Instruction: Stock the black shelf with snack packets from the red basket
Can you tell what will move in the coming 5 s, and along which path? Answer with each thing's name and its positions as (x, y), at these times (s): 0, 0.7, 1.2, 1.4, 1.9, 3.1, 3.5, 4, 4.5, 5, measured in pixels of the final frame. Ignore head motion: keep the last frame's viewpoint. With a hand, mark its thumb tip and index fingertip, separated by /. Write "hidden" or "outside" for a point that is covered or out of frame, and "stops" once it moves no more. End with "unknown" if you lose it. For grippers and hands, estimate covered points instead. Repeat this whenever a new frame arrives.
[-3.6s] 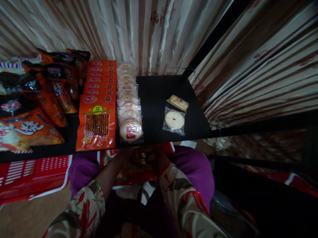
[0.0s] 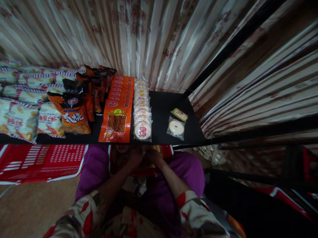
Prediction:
round white pastry in clear wrapper with red label: hidden (153, 153) (155, 156) (157, 157) (165, 158) (172, 130) (171, 122) (169, 107) (163, 98) (159, 93)
left hand: (142, 150)/(144, 148) (149, 162)/(151, 153) (153, 167)/(157, 159) (154, 168)/(159, 159) (161, 167)/(164, 161) (162, 138)/(164, 125) (163, 130)/(163, 120) (163, 115)/(163, 106) (164, 103)/(162, 100) (163, 101)/(163, 95)

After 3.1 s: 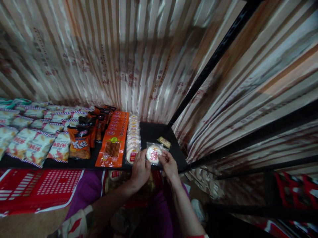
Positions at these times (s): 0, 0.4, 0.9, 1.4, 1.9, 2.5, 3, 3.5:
round white pastry in clear wrapper with red label: (154, 155) (154, 148) (153, 136) (150, 129) (147, 124) (145, 121) stops
left hand: (146, 161)/(148, 151) (148, 154)/(148, 146) (149, 142)/(149, 135) (150, 133)/(149, 130) (150, 131)/(150, 127) (149, 129)/(151, 125) unknown
right hand: (158, 155)/(161, 151) (158, 149)/(159, 145) (157, 137)/(158, 134) (153, 130)/(153, 129) (150, 127)/(150, 125) (148, 123)/(148, 121) (148, 123)/(149, 122) (149, 125)/(149, 123)

